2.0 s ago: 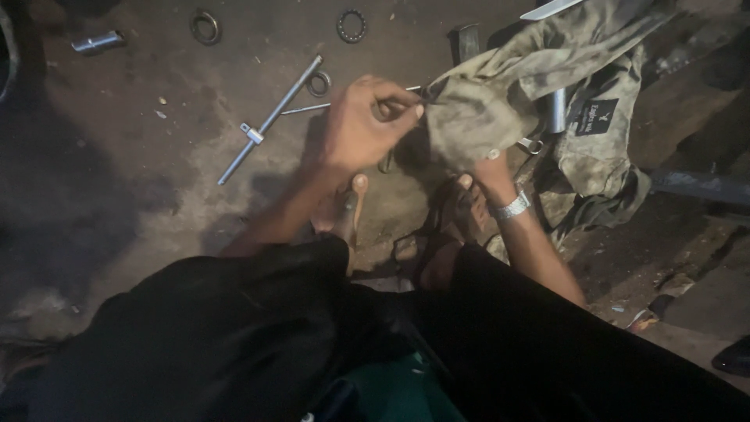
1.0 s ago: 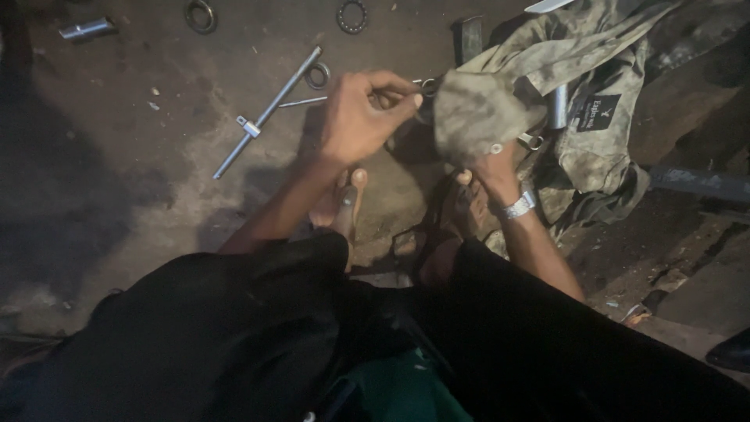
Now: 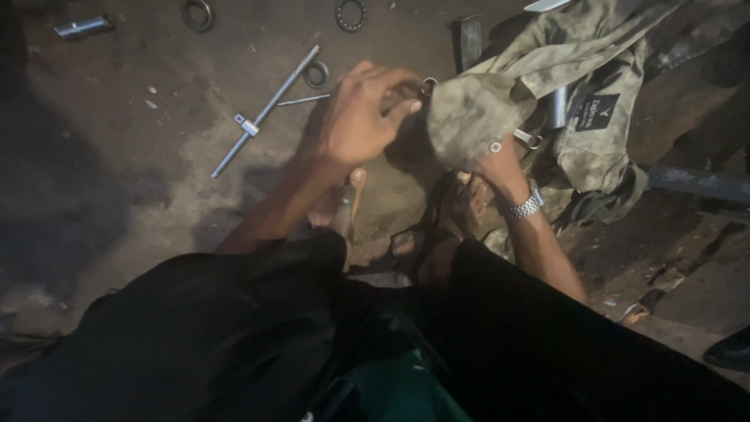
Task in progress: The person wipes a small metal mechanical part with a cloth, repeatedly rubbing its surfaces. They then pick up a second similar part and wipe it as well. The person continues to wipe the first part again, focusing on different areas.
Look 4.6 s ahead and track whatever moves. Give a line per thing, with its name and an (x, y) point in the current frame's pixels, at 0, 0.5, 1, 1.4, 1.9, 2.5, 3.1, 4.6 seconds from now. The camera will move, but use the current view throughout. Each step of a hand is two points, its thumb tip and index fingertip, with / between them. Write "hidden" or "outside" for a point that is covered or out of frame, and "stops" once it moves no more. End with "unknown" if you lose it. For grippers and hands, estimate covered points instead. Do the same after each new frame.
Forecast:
small dark metal bearing ring: (423, 101) (428, 88) (436, 91) (441, 109) (441, 109) (441, 93) (444, 108) (425, 91)
left hand: (419, 103)/(421, 83) (417, 90)/(413, 75) (422, 98)/(419, 84) (417, 115)/(428, 112) (434, 116)/(431, 77) (426, 103)/(418, 77) (434, 103)/(418, 75) (407, 90)/(413, 68)
right hand: (456, 135)/(465, 108) (452, 138)/(460, 117) (449, 126)/(459, 96) (472, 120)/(470, 105) (466, 128)/(470, 109) (448, 138)/(460, 113) (470, 126)/(469, 108) (502, 128)/(490, 113)

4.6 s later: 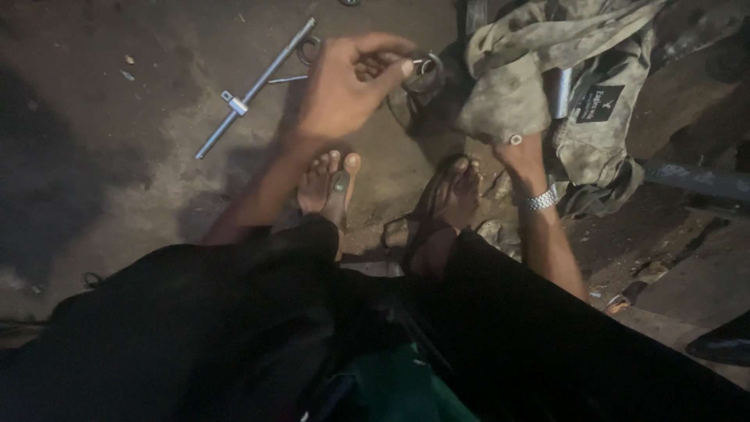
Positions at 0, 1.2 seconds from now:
stained khaki cloth with black label: (562, 80) (547, 84)
left hand: (406, 72)/(413, 49) outside
right hand: (500, 117)/(488, 101) (485, 140)/(474, 115)

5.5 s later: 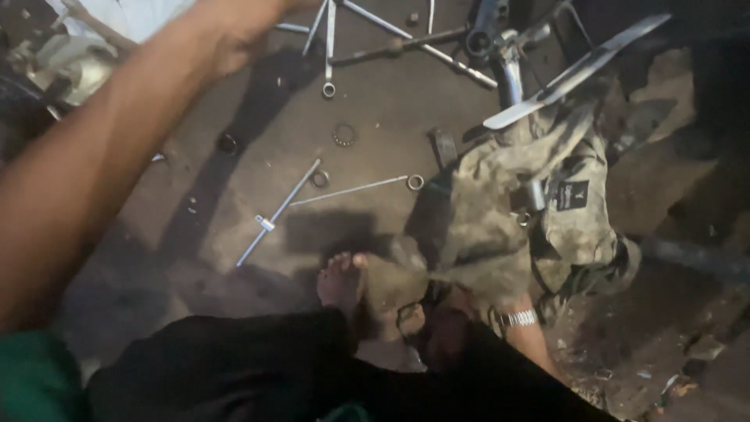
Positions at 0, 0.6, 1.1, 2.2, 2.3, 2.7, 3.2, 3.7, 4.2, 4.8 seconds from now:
stained khaki cloth with black label: (527, 205) (530, 196) (518, 188) (522, 194) (522, 194) (539, 191) stops
greasy brown metal bearing cup: hidden (378, 161) (376, 172) (400, 157) (412, 169) (524, 159) (539, 175) (527, 162) (520, 159) (509, 154)
left hand: outside (367, 175)/(373, 170) (366, 189)/(373, 188) (381, 173)/(376, 149) (400, 185)/(399, 167) (517, 177)/(517, 160) (527, 193)/(526, 173) (515, 183)/(514, 169) (514, 178)/(514, 131) (506, 172)/(502, 130)
right hand: (476, 237)/(473, 215) (432, 223)/(433, 198) (434, 247)/(423, 226) (636, 190)/(638, 188) (651, 170)/(655, 165) (620, 122)/(613, 122) (573, 181)/(568, 175) (559, 181)/(555, 173) (552, 179)/(547, 171) (534, 181)/(533, 173)

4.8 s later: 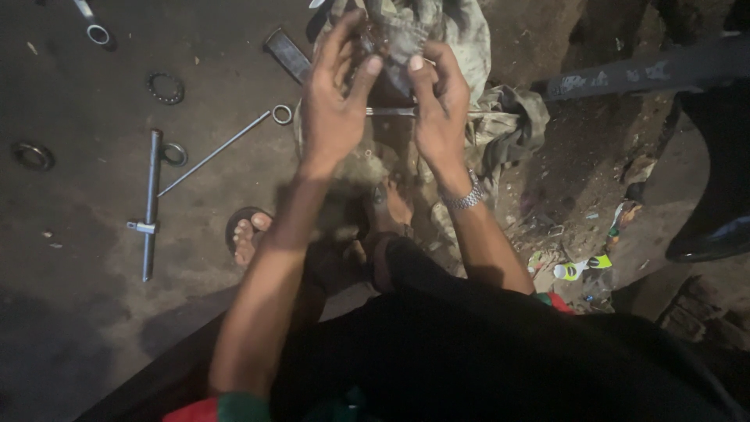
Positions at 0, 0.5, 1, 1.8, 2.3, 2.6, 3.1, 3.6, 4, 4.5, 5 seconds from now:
stained khaki cloth with black label: (416, 70) (416, 69) (414, 71) (420, 71) (420, 75) (415, 73) (412, 76) (411, 82) (411, 89) (413, 87) (427, 83)
greasy brown metal bearing cup: (375, 38) (375, 40) (379, 45) (360, 66) (367, 61) (378, 44) (384, 47) (386, 54) (382, 62) (378, 68) (383, 74)
left hand: (380, 61)/(356, 10) (378, 67)/(352, 15) (377, 69)/(349, 20) (340, 76)/(352, 46) (353, 74)/(362, 40) (383, 76)/(361, 25) (394, 72)/(368, 26) (396, 77)/(365, 27) (395, 83)/(371, 31) (384, 87)/(360, 36) (365, 92)/(372, 42)
right hand: (415, 60)/(414, 51) (421, 54)/(412, 52) (428, 48)/(422, 35) (517, 15)/(470, 15) (470, 63)/(463, 46) (421, 69)/(436, 46) (414, 69)/(427, 42) (418, 65)/(428, 40) (425, 63)/(426, 38) (469, 38)/(456, 29) (467, 82)/(463, 40)

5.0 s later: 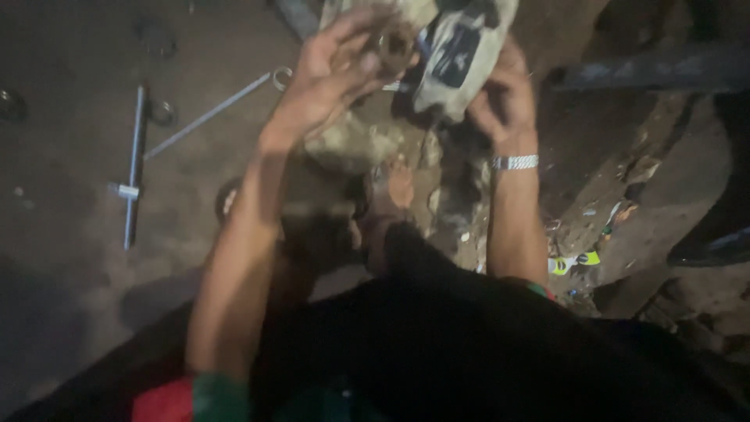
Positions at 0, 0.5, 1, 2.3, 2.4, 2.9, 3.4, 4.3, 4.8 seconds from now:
stained khaki cloth with black label: (439, 61) (442, 66) (434, 61) (418, 68) (419, 68) (421, 67) (419, 65) (421, 65) (445, 70)
greasy brown metal bearing cup: (395, 46) (398, 33) (399, 39) (385, 48) (385, 49) (393, 49) (391, 53) (391, 50) (391, 65)
left hand: (375, 63)/(386, 9) (384, 57)/(383, 4) (395, 60)/outside (398, 72)/(370, 15) (401, 72)/(372, 13) (405, 77)/(376, 15) (405, 81)/(366, 17) (411, 79)/(365, 17) (389, 87)/(356, 12)
right hand: (481, 63)/(480, 17) (482, 87)/outside (472, 55)/(470, 26) (424, 74)/(432, 47) (425, 72)/(434, 44) (440, 61)/(458, 37) (439, 58)/(453, 27) (452, 55)/(451, 25) (510, 52)/(495, 17)

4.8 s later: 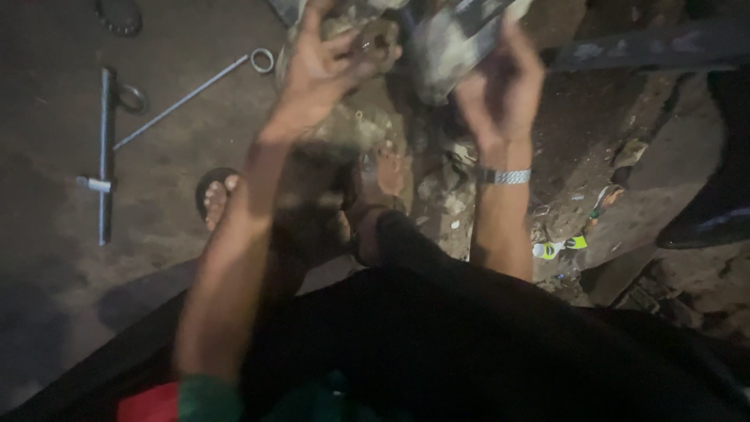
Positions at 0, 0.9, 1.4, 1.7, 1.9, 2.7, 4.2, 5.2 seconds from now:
stained khaki cloth with black label: (434, 49) (433, 56) (429, 51) (422, 50) (422, 50) (415, 53) (414, 57) (414, 64)
greasy brown metal bearing cup: (377, 45) (374, 35) (387, 58) (380, 44) (382, 41) (382, 41) (366, 40) (364, 35)
left hand: (376, 69)/outside (363, 66)/outside (388, 91)/(371, 7) (392, 80)/(362, 1) (393, 78)/(372, 9) (396, 70)/(381, 7) (377, 70)/(360, 12) (359, 54)/(345, 2)
right hand: (501, 29)/outside (429, 135)/(436, 63) (440, 78)/(448, 47) (419, 82)/(435, 49) (413, 82)/(420, 53) (432, 67)/(436, 30) (410, 82)/(428, 40) (467, 54)/(466, 36)

